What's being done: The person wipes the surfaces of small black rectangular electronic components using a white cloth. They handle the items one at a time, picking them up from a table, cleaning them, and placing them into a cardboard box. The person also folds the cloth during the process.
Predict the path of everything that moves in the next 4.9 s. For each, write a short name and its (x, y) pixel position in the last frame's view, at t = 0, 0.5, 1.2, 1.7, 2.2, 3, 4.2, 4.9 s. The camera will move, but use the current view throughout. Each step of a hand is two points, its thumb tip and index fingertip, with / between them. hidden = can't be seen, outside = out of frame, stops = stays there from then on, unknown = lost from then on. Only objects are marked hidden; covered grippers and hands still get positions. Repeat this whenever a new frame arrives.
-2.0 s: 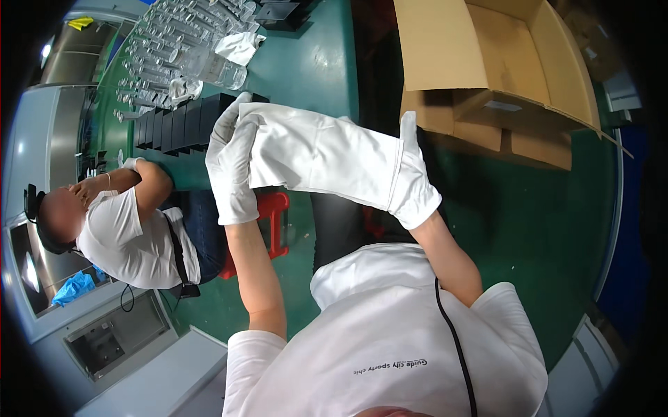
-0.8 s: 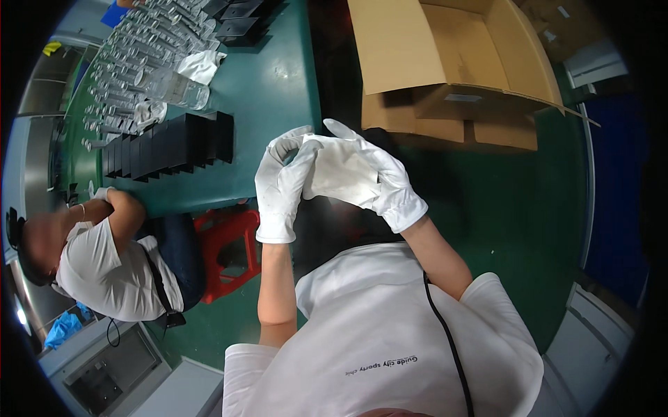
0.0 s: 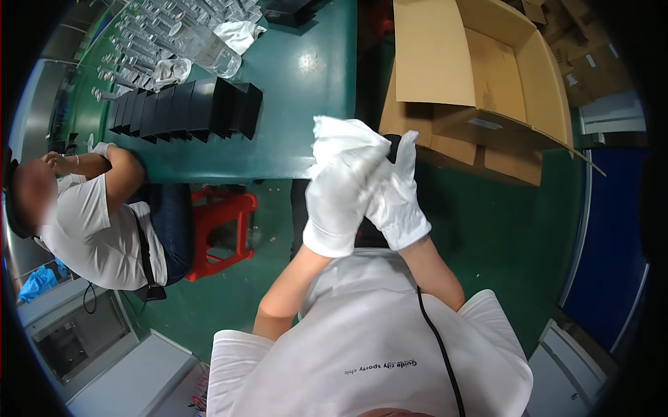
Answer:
white cloth: (344, 141) (362, 169) (369, 178) (357, 176) (380, 117) (412, 116) (376, 86) (375, 98)
clear plastic bottle: (210, 51) (210, 51) (210, 51) (210, 51) (210, 51) (210, 51) (276, 25) (290, 39)
left hand: (381, 168)/(380, 149) (338, 158)/(325, 137) (354, 168)/(343, 170) (347, 123)/(351, 112) (380, 122)/(381, 97) (400, 131)/(393, 106) (281, 38)/outside (324, 65)/(348, 44)
right hand: (419, 133)/(342, 128) (390, 169)/(378, 143) (418, 163)/(365, 150) (380, 167)/(343, 144) (386, 126)/(372, 121) (441, 113)/(414, 109) (414, 71)/(383, 61) (404, 77)/(370, 69)

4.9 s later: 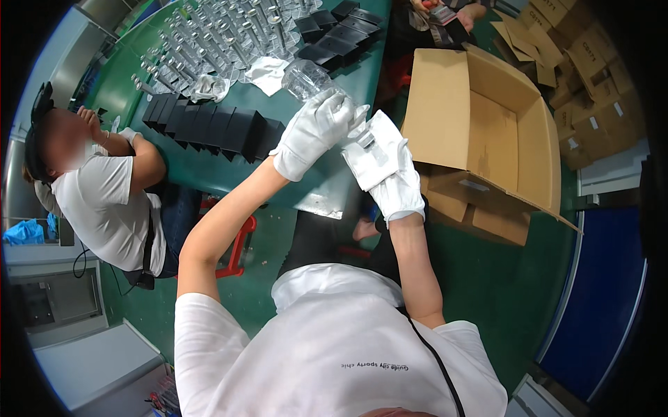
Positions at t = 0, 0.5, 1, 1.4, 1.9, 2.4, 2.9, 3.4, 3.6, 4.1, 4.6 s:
white cloth: (376, 152) (367, 159) (364, 145) (377, 169) (393, 180) (387, 158) (314, 144) (363, 205) (373, 142) (363, 152) (340, 186)
clear plastic bottle: (318, 92) (319, 97) (291, 78) (257, 81) stops
black rectangular shell: (316, 57) (316, 57) (316, 57) (316, 57) (307, 75) (326, 138) (318, 176) (324, 157) (352, 175) (342, 188) (321, 159)
left hand: (340, 119)/(363, 104) (344, 123)/(363, 109) (296, 76)/(290, 57) (247, 80)/(229, 59) (317, 74)/(328, 87) (320, 147)/(326, 156) (304, 159)/(320, 153) (306, 162)/(328, 153) (347, 195)/(351, 178) (354, 201)/(356, 181) (337, 184)/(333, 181)
right hand: (401, 138)/(376, 127) (397, 137)/(363, 127) (404, 128)/(367, 113) (378, 163)/(368, 145) (413, 170)/(388, 155) (415, 147)/(388, 129) (313, 159)/(305, 137) (378, 200)/(365, 192) (388, 162)/(377, 140) (355, 171)/(349, 149) (356, 181)/(347, 185)

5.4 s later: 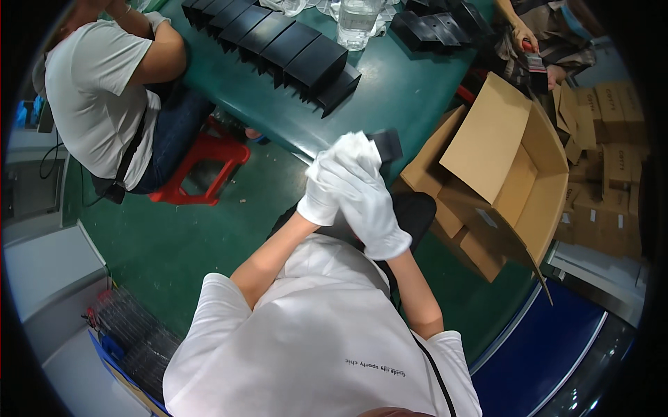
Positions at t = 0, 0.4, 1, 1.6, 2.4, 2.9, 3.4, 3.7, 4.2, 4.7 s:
white cloth: (355, 153) (457, 156) (410, 157) (396, 216) (400, 222) (459, 122) (391, 163) (428, 200) (429, 165) (362, 217)
black rectangular shell: (383, 147) (380, 144) (387, 146) (351, 101) (359, 102) stops
black rectangular shell: (413, 31) (413, 31) (413, 31) (413, 31) (391, 18) (409, 147) (404, 147) (402, 160) (400, 182) (395, 158)
left hand: (354, 169)/(355, 158) (371, 169)/(382, 158) (388, 176)/(390, 169) (350, 137)/(336, 139) (395, 21)/(399, 34) (390, 152)/(389, 155) (370, 131)/(397, 137) (395, 192)/(395, 176) (394, 203)/(410, 183) (397, 177)/(385, 175)
right hand: (343, 191)/(333, 171) (451, 166)/(444, 142) (403, 184)/(405, 165) (411, 219)/(406, 206) (401, 227)/(394, 214) (447, 137)/(447, 118) (371, 199)/(367, 173) (459, 203)/(436, 191) (425, 186)/(429, 155) (374, 229)/(374, 214)

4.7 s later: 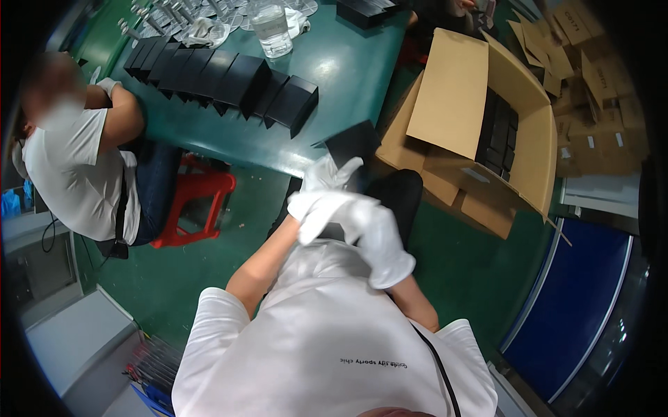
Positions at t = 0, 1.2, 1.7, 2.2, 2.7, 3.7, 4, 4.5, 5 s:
white cloth: (329, 213) (362, 132) (402, 194) (372, 198) (370, 196) (341, 112) (339, 181) (395, 141) (372, 147)
black rectangular shell: (352, 145) (342, 158) (326, 116) (272, 90) stops
black rectangular shell: (366, 9) (366, 9) (366, 9) (366, 9) (366, 9) (334, 145) (356, 140) (378, 164) (342, 163)
left hand: (359, 163)/(350, 165) (347, 181)/(350, 170) (321, 153)/(322, 129) (272, 144)/(264, 132) (379, 26)/(391, 33) (322, 140)/(343, 136) (326, 141)/(353, 142) (370, 191)/(374, 173) (358, 186)/(363, 168)
right hand: (344, 221)/(340, 206) (368, 158)/(354, 131) (443, 163)/(414, 158) (408, 181)/(388, 182) (392, 201)/(396, 177) (341, 136)/(335, 106) (340, 215)/(334, 193) (408, 168)/(412, 146) (366, 169)/(361, 143)

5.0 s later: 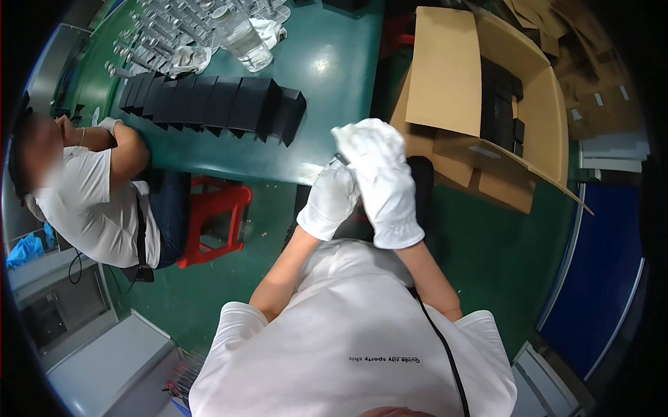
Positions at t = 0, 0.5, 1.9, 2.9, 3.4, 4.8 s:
white cloth: (363, 142) (386, 145) (358, 139) (376, 185) (386, 186) (325, 161)
black rectangular shell: (338, 163) (335, 142) (353, 163) (155, 95) stops
black rectangular shell: (343, 1) (343, 1) (343, 1) (343, 1) (343, 1) (334, 135)
left hand: (361, 182)/(363, 164) (342, 165)/(346, 163) (358, 169)/(354, 167) (177, 145)/(176, 135) (358, 0)/(380, 0) (302, 145)/(334, 142)
right hand: (362, 166)/(351, 140) (408, 163)/(407, 143) (364, 153)/(369, 153) (394, 179)/(384, 174) (407, 183)/(395, 177) (322, 200)/(309, 180)

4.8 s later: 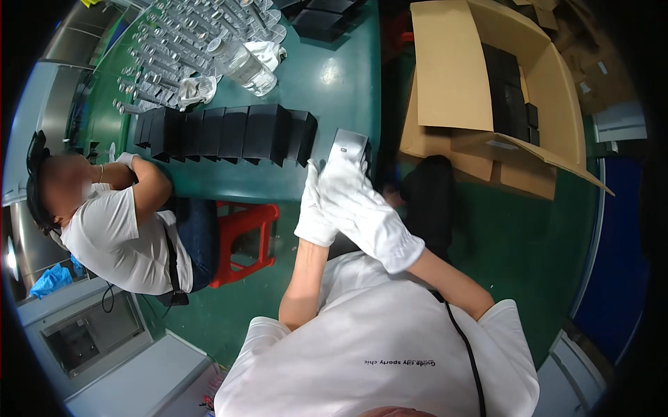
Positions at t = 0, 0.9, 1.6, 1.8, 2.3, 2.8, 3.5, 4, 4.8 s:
white cloth: (342, 179) (382, 158) (342, 132) (338, 152) (419, 142) (411, 178) (399, 189) (411, 174) (350, 113)
black rectangular shell: (349, 151) hidden (339, 175) (343, 174) (355, 168) (352, 171) (185, 129) stops
black rectangular shell: (317, 25) (317, 25) (317, 25) (317, 25) (317, 25) (317, 25) (317, 25) (317, 25) (351, 146)
left hand: (319, 165)/(349, 158) (377, 205)/(378, 190) (350, 186)/(348, 176) (350, 188)/(345, 176) (355, 192)/(361, 183) (360, 208)/(365, 187) (205, 157)/(186, 154) (344, 30)/(357, 37) (344, 150)/(359, 156)
right hand: (344, 218)/(329, 200) (371, 191)/(362, 168) (348, 162)/(341, 132) (330, 193)/(318, 168) (415, 168)/(406, 142) (432, 175)/(418, 181) (428, 171)/(392, 170) (428, 181)/(417, 173) (352, 128)/(341, 102)

